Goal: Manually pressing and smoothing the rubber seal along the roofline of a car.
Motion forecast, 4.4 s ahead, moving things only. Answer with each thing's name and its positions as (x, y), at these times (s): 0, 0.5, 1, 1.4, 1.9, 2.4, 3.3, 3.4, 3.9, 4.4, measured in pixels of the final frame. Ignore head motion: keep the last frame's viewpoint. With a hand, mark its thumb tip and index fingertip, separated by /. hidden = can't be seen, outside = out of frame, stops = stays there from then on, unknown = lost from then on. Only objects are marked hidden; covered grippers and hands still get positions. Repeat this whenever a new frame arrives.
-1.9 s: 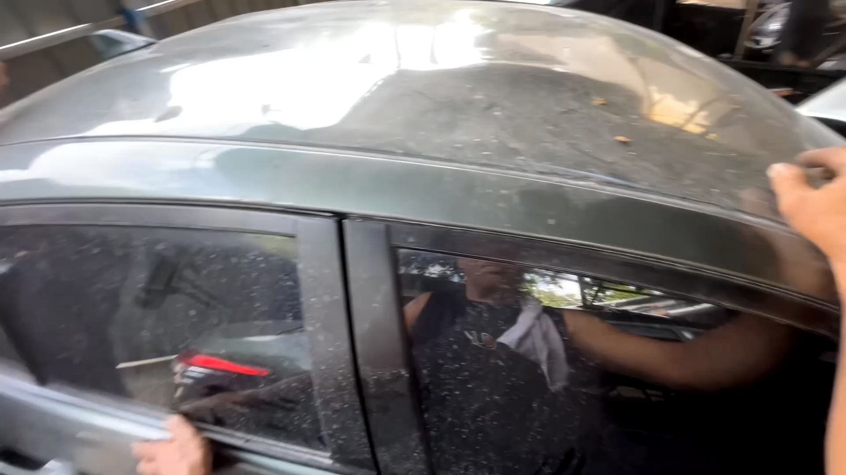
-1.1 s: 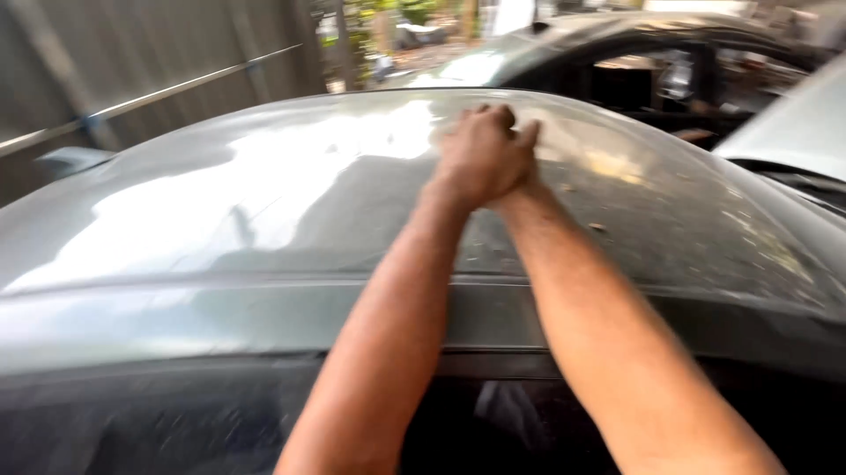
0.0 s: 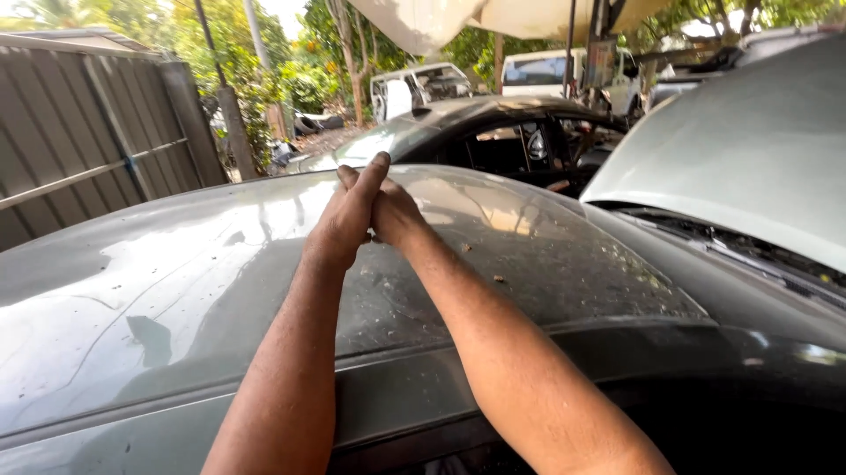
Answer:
left hand: (377, 158)/(370, 176) (386, 164)/(403, 182) (386, 172)/(402, 204) (375, 178)/(385, 220) (375, 176)/(378, 226) (372, 178)/(386, 209) (391, 176)/(395, 200) (387, 178)/(391, 204) stops
right hand: (344, 166)/(348, 190) (340, 166)/(334, 215) (346, 173)/(345, 229) (344, 180)/(333, 235) (341, 178)/(329, 234) (341, 183)/(330, 234) (358, 177)/(350, 230) stops

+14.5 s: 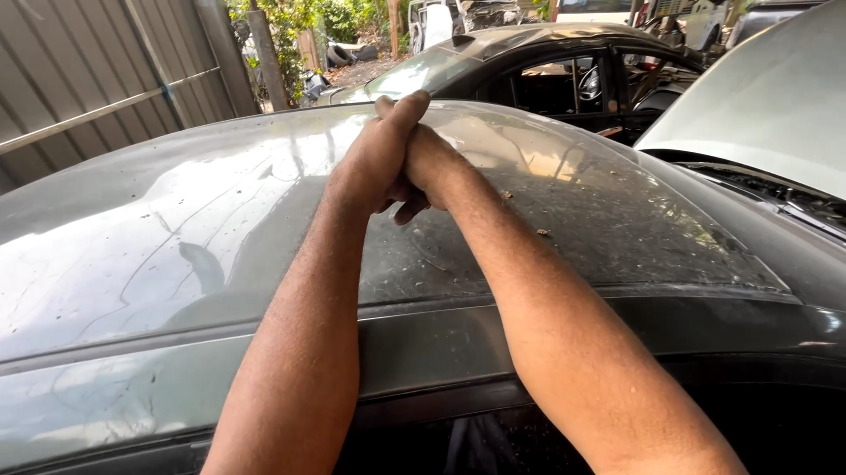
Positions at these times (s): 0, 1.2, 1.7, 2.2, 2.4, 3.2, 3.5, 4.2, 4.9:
right hand: (383, 97)/(372, 171) (383, 99)/(367, 171) (381, 100)/(365, 174) (379, 102)/(363, 173) (377, 102)/(362, 172) (370, 99)/(360, 157) (374, 96)/(361, 152) (368, 99)/(356, 161) (369, 98)/(355, 163)

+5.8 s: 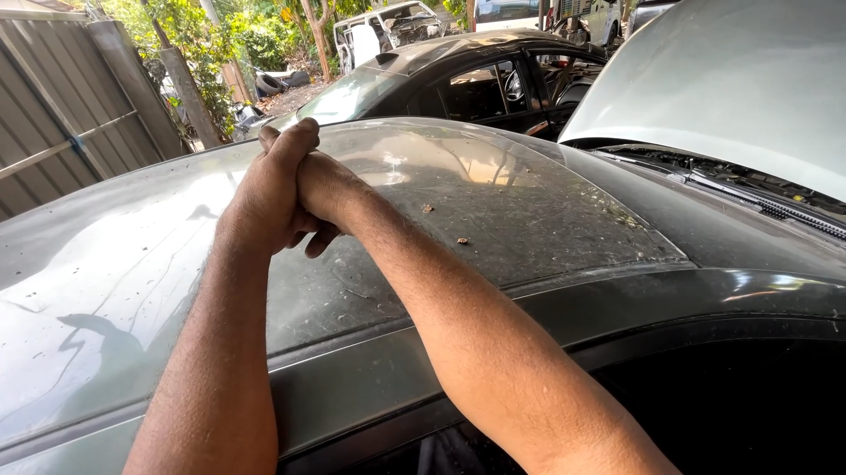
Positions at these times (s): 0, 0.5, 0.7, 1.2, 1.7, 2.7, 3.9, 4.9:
left hand: (306, 125)/(324, 153) (306, 124)/(323, 149) (306, 124)/(322, 156) (306, 125)/(325, 162) (311, 124)/(327, 163) (316, 124)/(332, 157) (315, 122)/(330, 171) (315, 121)/(332, 172)

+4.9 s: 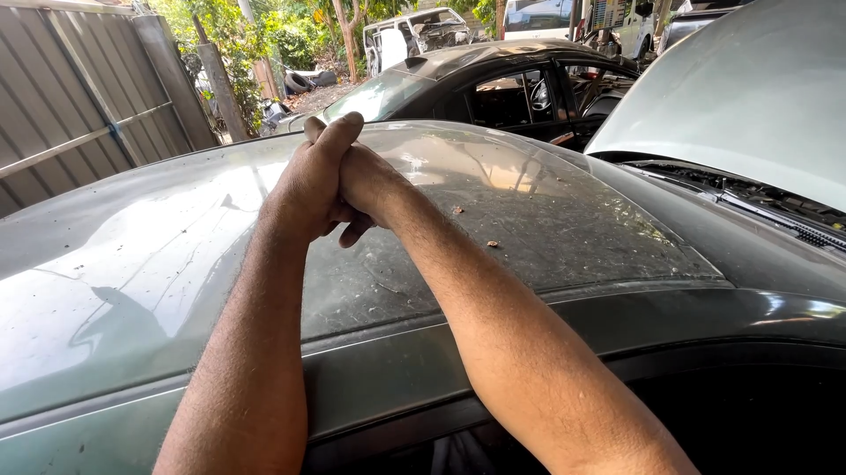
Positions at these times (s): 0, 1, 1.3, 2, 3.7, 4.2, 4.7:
left hand: (351, 117)/(361, 168) (400, 238)/(397, 215) (398, 293)/(359, 306) (386, 335)/(360, 328) unknown
right hand: (312, 124)/(308, 191) (352, 215)/(369, 191) (361, 278)/(391, 238) (397, 300)/(422, 298) unknown

